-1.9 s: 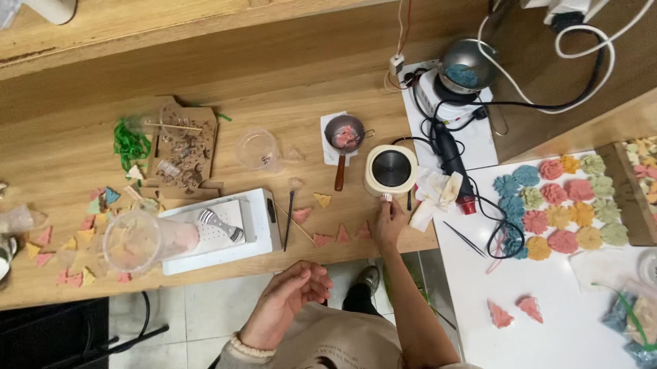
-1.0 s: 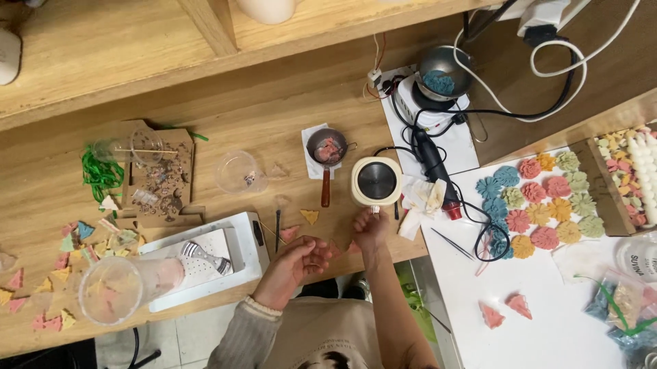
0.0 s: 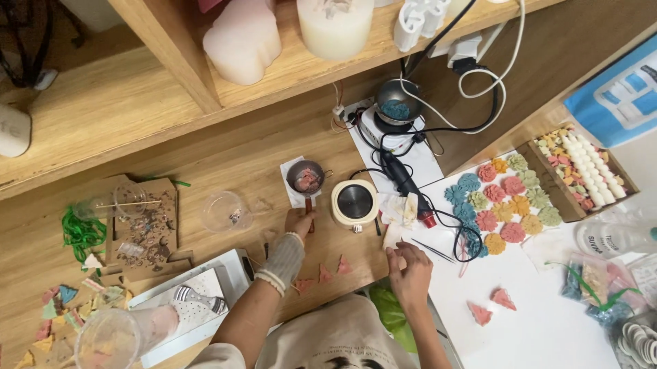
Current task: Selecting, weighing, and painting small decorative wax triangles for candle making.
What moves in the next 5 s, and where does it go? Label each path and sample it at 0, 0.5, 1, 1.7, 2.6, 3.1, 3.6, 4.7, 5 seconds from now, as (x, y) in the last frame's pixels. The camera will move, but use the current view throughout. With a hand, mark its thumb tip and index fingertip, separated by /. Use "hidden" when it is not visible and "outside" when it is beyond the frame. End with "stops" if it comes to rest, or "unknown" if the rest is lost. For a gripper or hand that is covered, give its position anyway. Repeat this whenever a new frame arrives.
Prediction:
small metal saucepan with wooden handle: (305, 178) (303, 179) (292, 162) (317, 172) (353, 172) (364, 170) (368, 173) (376, 178) (387, 182)
white paper tissue: (293, 187) (306, 203) (302, 196) (327, 218) (370, 223) (391, 230) (396, 232) (400, 251) (412, 255)
left hand: (317, 212)/(315, 215) (301, 213)/(304, 213) (284, 200)/(289, 200) (270, 209)/(285, 216) (313, 220)/(323, 221) (328, 219)/(334, 217) (330, 217)/(338, 220) (337, 228)/(342, 233) (350, 230)/(350, 221)
right hand: (389, 247)/(395, 255) (390, 257)/(393, 258) (367, 241)/(369, 239) (335, 187)/(320, 178) (386, 208)/(362, 177) (385, 196)/(373, 183) (363, 210)/(364, 197) (373, 213)/(372, 197) (377, 219)/(377, 204)

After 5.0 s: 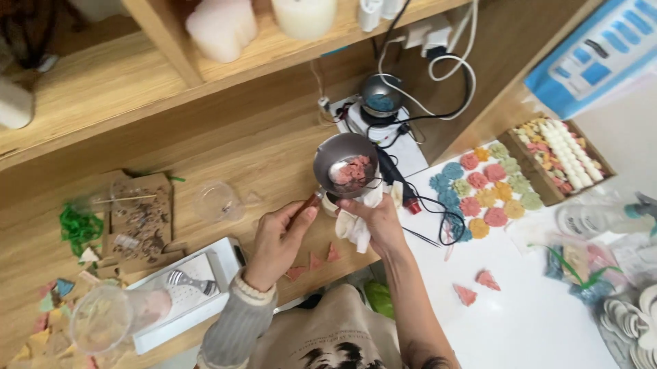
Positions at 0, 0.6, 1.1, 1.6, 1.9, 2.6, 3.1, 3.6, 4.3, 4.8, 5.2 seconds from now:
small metal saucepan with wooden handle: (345, 165) (367, 177) (367, 177) (368, 175) (368, 175) (363, 175) (357, 175) (357, 177) (330, 164) (347, 193) (349, 199)
white paper tissue: (355, 220) (356, 224) (356, 223) (357, 222) (359, 222) (359, 224) (356, 224) (354, 225) (379, 223) (431, 265) (428, 267)
left hand: (313, 210)/(316, 204) (335, 220)/(342, 219) (335, 220)/(341, 215) (338, 216)/(346, 211) (338, 217)/(341, 211) (331, 217)/(336, 213) (327, 217)/(329, 214) (328, 218)/(328, 213) (302, 206)/(309, 208) (321, 215)/(322, 216) (324, 219)/(321, 221)
right hand: (344, 204)/(345, 191) (367, 209)/(362, 196) (374, 192)/(363, 183) (377, 190)/(366, 184) (375, 190)/(364, 184) (377, 190)/(366, 184) (373, 190)/(360, 183) (374, 191)/(363, 184) (384, 205)/(385, 189) (442, 235)/(441, 233) (440, 246)/(435, 234)

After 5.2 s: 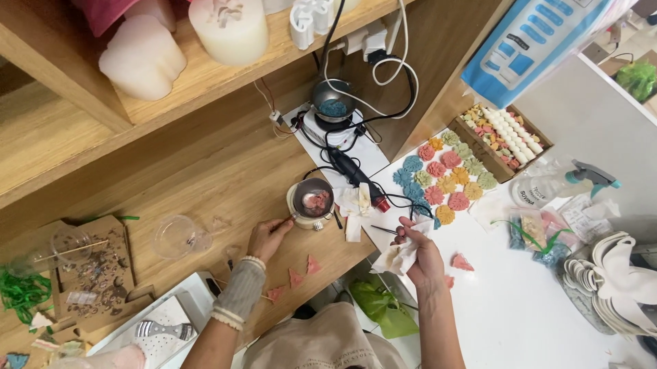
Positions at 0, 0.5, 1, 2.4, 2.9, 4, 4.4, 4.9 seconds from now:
white paper tissue: (399, 252) (355, 234) (253, 259) (214, 213) stops
left hand: (290, 222)/(289, 225) (270, 219)/(267, 211) (244, 229)/(255, 220) (282, 233)/(283, 226) (282, 231)/(281, 222) (263, 185)/(251, 178) (287, 168)/(274, 152) (277, 195)/(285, 175)
right hand: (407, 230)/(401, 220) (384, 206)/(363, 199) (265, 281)/(244, 252) (329, 208)/(326, 222) (333, 206)/(330, 220) (341, 216)/(343, 221) (344, 235)/(343, 243) (341, 236)/(341, 244)

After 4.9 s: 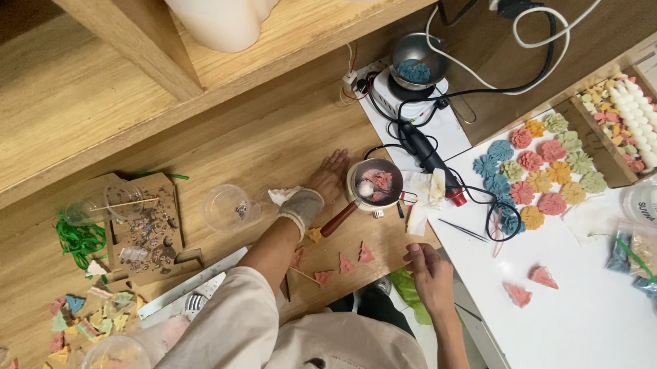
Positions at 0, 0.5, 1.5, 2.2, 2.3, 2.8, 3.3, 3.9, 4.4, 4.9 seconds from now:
left hand: (336, 180)/(346, 157) (342, 142)/(361, 154) (320, 179)/(302, 155) (319, 189)/(330, 174) (322, 191)/(330, 180) (324, 157)/(323, 152) (342, 169)/(348, 160) (324, 181)/(324, 173) (317, 157)/(316, 158) (333, 171)/(334, 165)
right hand: (413, 246)/(408, 250) (417, 237)/(410, 243) (428, 202)/(421, 199) (437, 213)/(425, 217) (434, 212)/(421, 217) (430, 211)/(415, 216) (428, 208)/(415, 213) (428, 209)/(419, 215) stops

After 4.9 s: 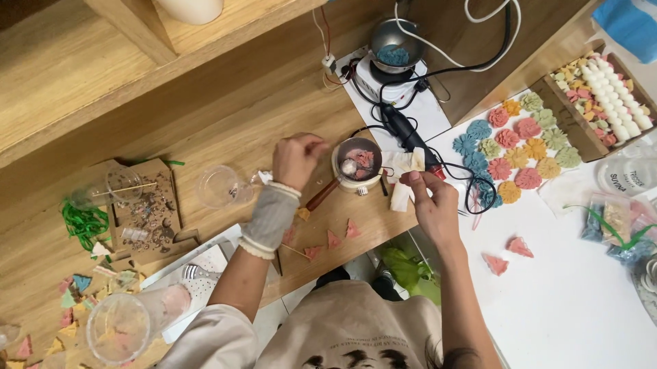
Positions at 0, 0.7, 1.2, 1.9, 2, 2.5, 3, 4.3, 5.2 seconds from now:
small clear plastic bag for pink wax pieces: (637, 212) (637, 212) (637, 212) (637, 212) (637, 212) outside outside (514, 300) (471, 283)
left hand: (324, 147)/(325, 141) (324, 180)/(311, 158) (336, 178)/(336, 178) (344, 168)/(336, 171) (366, 185)/(359, 163) (518, 240)/(507, 234) (632, 252)/(605, 208) (452, 267)/(468, 278) (465, 276)/(438, 223)
right hand: (413, 172)/(406, 178) (413, 181)/(409, 188) (403, 182)/(400, 188) (593, 249)/(603, 244) (633, 251)/(643, 248) (642, 222)/outside outside (477, 275)/(485, 286) (449, 244)/(450, 245)

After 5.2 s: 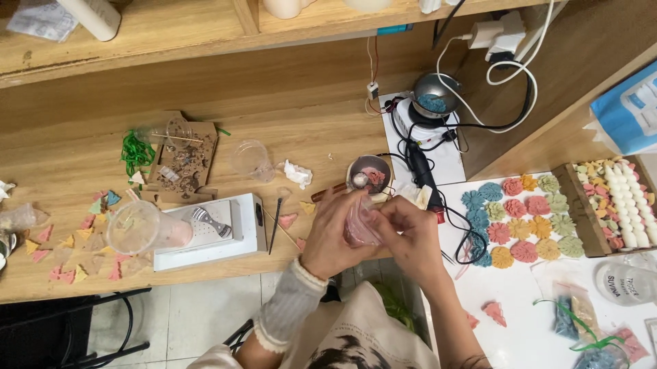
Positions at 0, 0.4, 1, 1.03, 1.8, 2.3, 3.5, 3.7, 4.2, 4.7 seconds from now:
small clear plastic bag for pink wax pieces: (360, 220) (373, 167) (369, 145) (371, 144) (372, 161) (373, 173) (394, 141) (396, 130) (427, 140) (560, 292)
left hand: (379, 243)/(365, 190) (362, 177)/(361, 160) (361, 165)/(358, 159) (362, 165)/(361, 159) (377, 165)/(370, 161) (357, 168)/(371, 154) (345, 157)/(348, 140) (339, 166)/(347, 148) (346, 165)/(347, 159) (389, 187)/(392, 187)
right hand: (373, 214)/(376, 218) (443, 214)/(437, 221) (441, 223)/(438, 235) (441, 224)/(436, 234) (429, 229)/(427, 232) (360, 190)/(383, 161) (384, 157)/(391, 147) (389, 145)/(399, 132) (405, 161)/(424, 147) (541, 295)/(552, 297)

